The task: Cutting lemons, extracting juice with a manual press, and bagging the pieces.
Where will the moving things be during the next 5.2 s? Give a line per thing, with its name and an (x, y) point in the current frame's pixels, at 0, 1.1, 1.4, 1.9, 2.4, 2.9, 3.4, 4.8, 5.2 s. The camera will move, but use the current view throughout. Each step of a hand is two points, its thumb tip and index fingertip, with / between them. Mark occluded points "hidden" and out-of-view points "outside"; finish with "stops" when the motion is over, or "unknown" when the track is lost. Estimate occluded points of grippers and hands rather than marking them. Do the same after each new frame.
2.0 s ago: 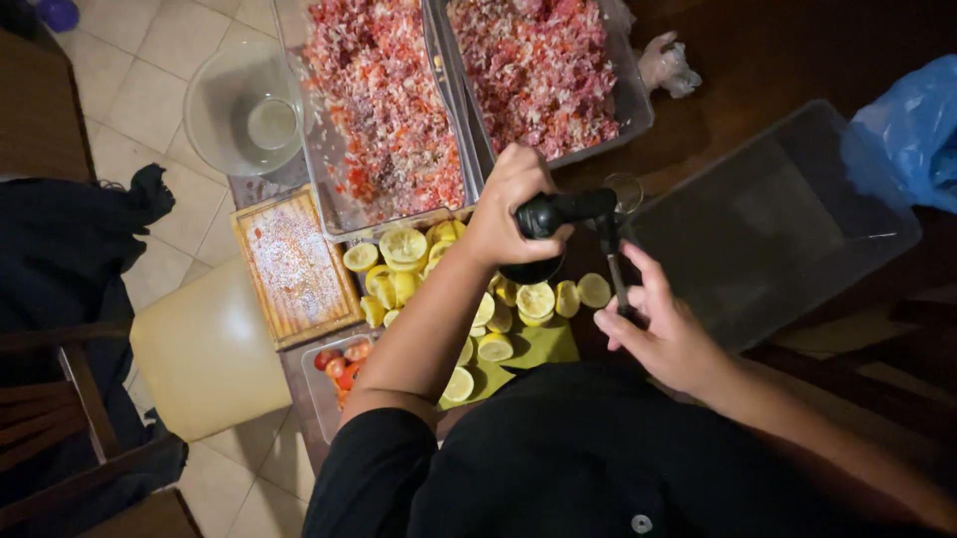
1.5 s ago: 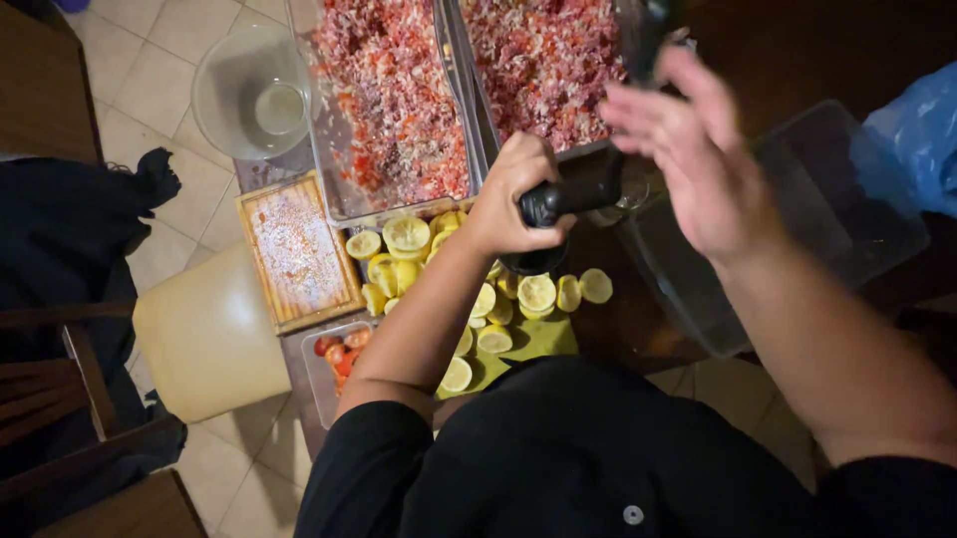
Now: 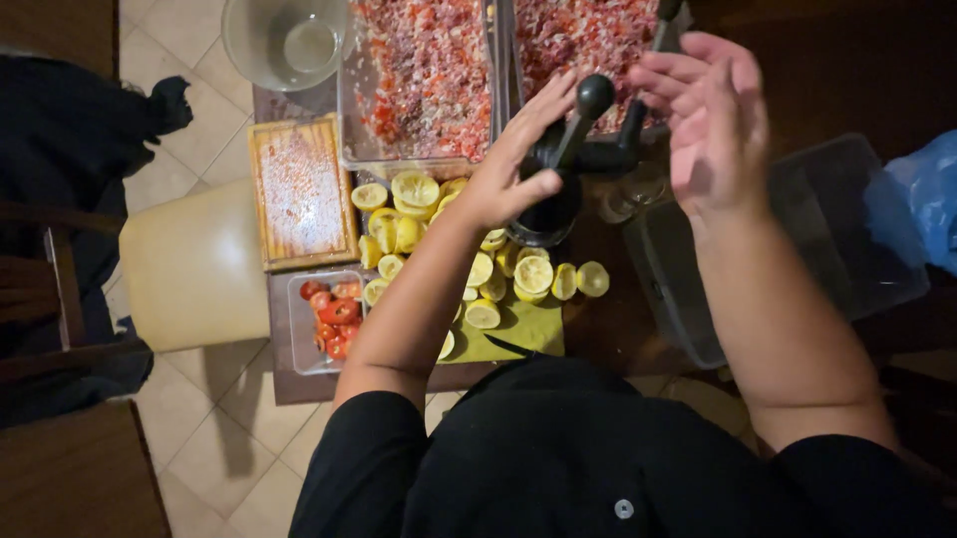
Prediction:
clear plastic bag: (717, 73) (717, 73) (717, 73) (717, 73) (717, 73) (717, 73) (717, 73) (718, 61) (727, 162)
squeezed lemon half: hidden (455, 216) (428, 244) hidden hidden hidden hidden hidden hidden
left hand: (556, 182)/(579, 96) (474, 235)/(445, 199) (450, 260)/(424, 220) (478, 246)/(484, 208) (457, 260)/(432, 220) (487, 287)/(475, 287) (668, 301)/(672, 271) (772, 145)/(760, 130) (755, 165)/(700, 97)
right hand: (718, 64)/(687, 47) (580, 276)/(579, 274) (519, 327)/(520, 312) (472, 352)/(470, 321) (472, 325)/(458, 311) (538, 301)/(542, 298) (642, 254)/(643, 243) (748, 75)/(752, 69) (766, 182)/(770, 143)

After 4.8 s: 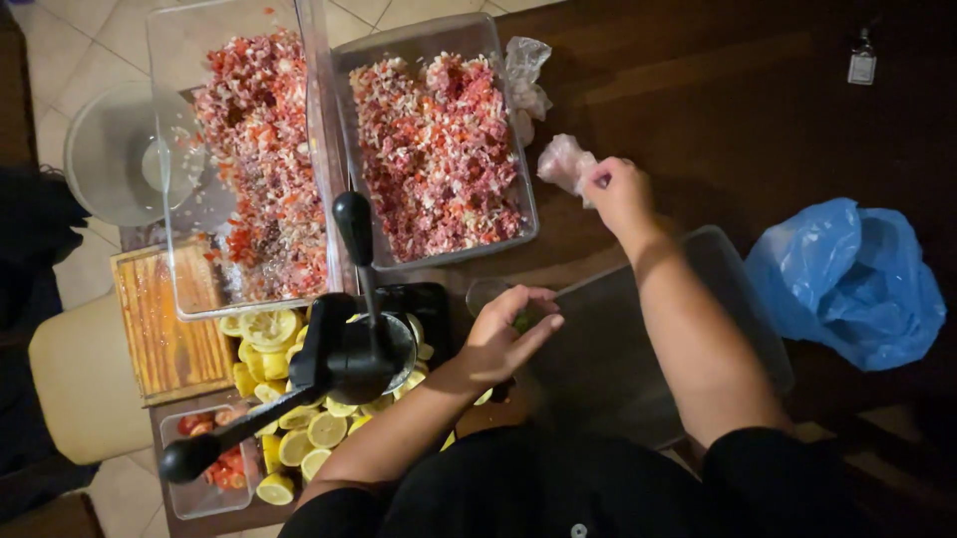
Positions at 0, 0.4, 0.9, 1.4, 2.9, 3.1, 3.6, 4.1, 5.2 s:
clear plastic bag: (567, 164) (532, 326) (497, 452) (376, 529) outside outside outside (212, 528) outside
squeezed lemon half: hidden hidden hidden (325, 367) (325, 367) (317, 359) (296, 338) (240, 389) outside
left hand: (560, 320)/(554, 297) (535, 353)/(474, 284) (432, 434)/(435, 433) outside outside outside outside/(117, 534) outside/(133, 499) outside
right hand: (591, 184)/(595, 176) (568, 349)/(571, 304) (542, 426)/(540, 416) outside/(379, 522) (265, 479)/(255, 457) (286, 406)/(269, 358) (304, 380)/(280, 342) (247, 411)/(235, 379) (269, 371)/(233, 352)

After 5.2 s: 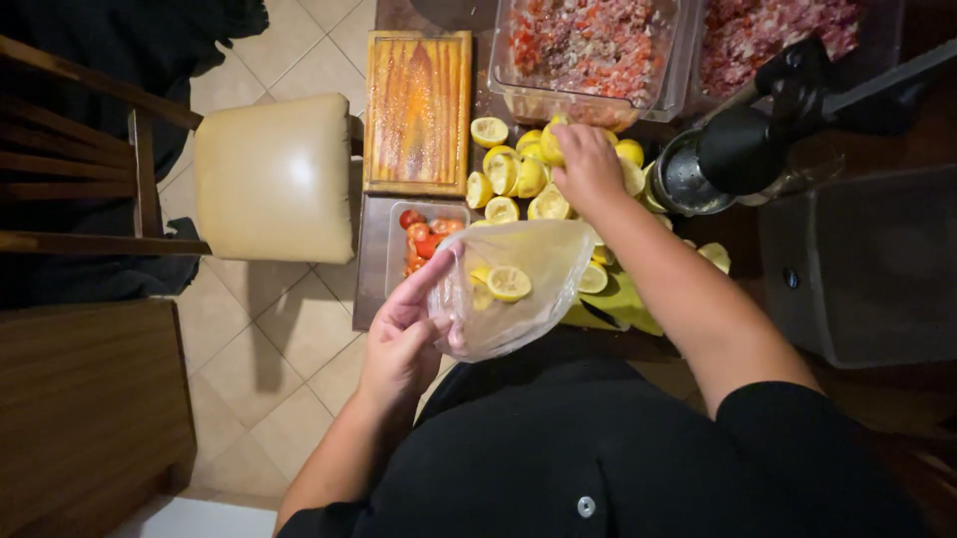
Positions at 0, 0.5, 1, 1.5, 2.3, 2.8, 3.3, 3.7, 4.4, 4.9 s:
clear plastic bag: (508, 284) (500, 283) (501, 285) (520, 278) (555, 277) (583, 272) (607, 278) (607, 277) (594, 274) (593, 280)
squeezed lemon half: (508, 282) (488, 282) (508, 278) (529, 273) (572, 270) (599, 263) (626, 268) (625, 265) (624, 260) (609, 270)
stack of squeezed lemon halves: (556, 142) (566, 166) (477, 278) (489, 272) (525, 278) (543, 274) (566, 279) (566, 277) (567, 273) hidden
squeezed lemon half: hidden hidden (624, 179) (627, 175) (561, 269) (605, 266) (633, 273) hidden hidden hidden
nested lemon halves: hidden hidden (657, 244) (657, 244) (657, 244) (649, 245) (693, 252) (569, 269) (560, 303) (556, 312)
pair of lemon halves: (713, 259) (713, 259) (713, 259) (713, 259) (713, 259) (713, 259) (713, 259) (713, 259) (689, 255) (695, 278)
left hand: (450, 320)/(441, 253) (451, 318)/(441, 244) (452, 315)/(441, 241) (461, 312)/(449, 235) (494, 311)/(489, 231) (524, 316)/(520, 229) (550, 317)/(545, 234) (557, 316)/(550, 233) (536, 319)/(525, 233) (539, 324)/(530, 242)
right hand: (557, 169)/(552, 129) (559, 203)/(583, 149) (501, 294)/(495, 278) (616, 209)/(621, 190) (629, 296)/(621, 282) (636, 278)/(644, 213) (666, 270)/(715, 229) (542, 330)/(573, 249) (666, 266)/(693, 243) (663, 316)/(703, 264)

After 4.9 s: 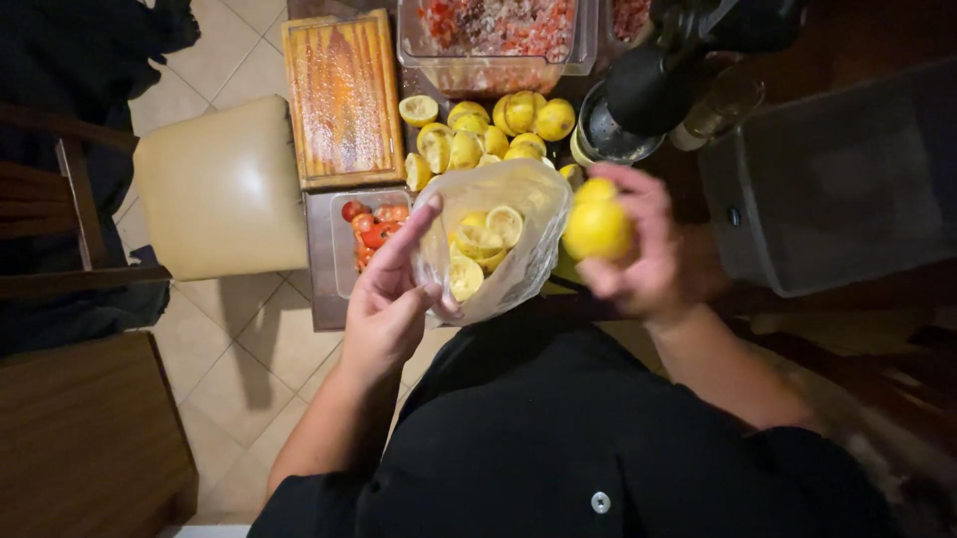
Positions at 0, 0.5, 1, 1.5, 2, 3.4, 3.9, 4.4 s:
clear plastic bag: (493, 239) (406, 249) (379, 257) (419, 243) (387, 244) (365, 257) (378, 251) (406, 216)
squeezed lemon half: (504, 226) (419, 233) (377, 253) hidden hidden hidden hidden hidden
pair of lemon halves: (597, 223) (378, 246) (335, 262) (356, 251) hidden hidden hidden hidden
squeezed lemon half: hidden (524, 193) (476, 183) (515, 139) (360, 231) (334, 248) (340, 240) hidden
bunch of lemon halves: (450, 145) (450, 145) (450, 145) (450, 145) (450, 145) (435, 143) (442, 130) (361, 235)
left hand: (445, 290)/(425, 209) (331, 307)/(294, 227) (294, 302)/(262, 231) (319, 285)/(296, 216) (297, 294)/(266, 221) (272, 308)/(242, 241) (288, 294)/(260, 227) (310, 267)/(278, 189)
right hand: (571, 266)/(604, 207) (537, 199)/(535, 174) (507, 206)/(472, 167) (510, 177)/(524, 153) (467, 163)/(462, 153) (454, 167)/(412, 137) (435, 181)/(435, 103) (354, 287)/(338, 197)

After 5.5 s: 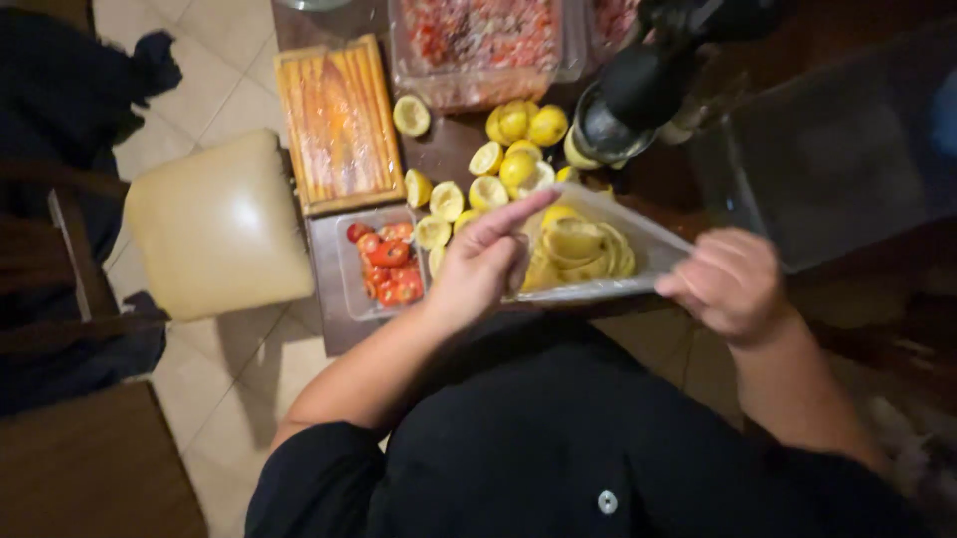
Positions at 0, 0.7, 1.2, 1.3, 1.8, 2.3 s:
clear plastic bag: (591, 248) (728, 205) (726, 187) (732, 184) (724, 183) (724, 183)
left hand: (523, 246)/(545, 188) (733, 159)/(774, 133) (754, 146)/(786, 120) (739, 168)/(781, 135) (477, 198)/(479, 172) (492, 204)/(473, 178)
right hand: (658, 286)/(676, 276) (779, 239)/(800, 256) (732, 243)/(743, 232) (756, 230)/(763, 216) (598, 221)/(599, 197) (525, 222)/(529, 195)

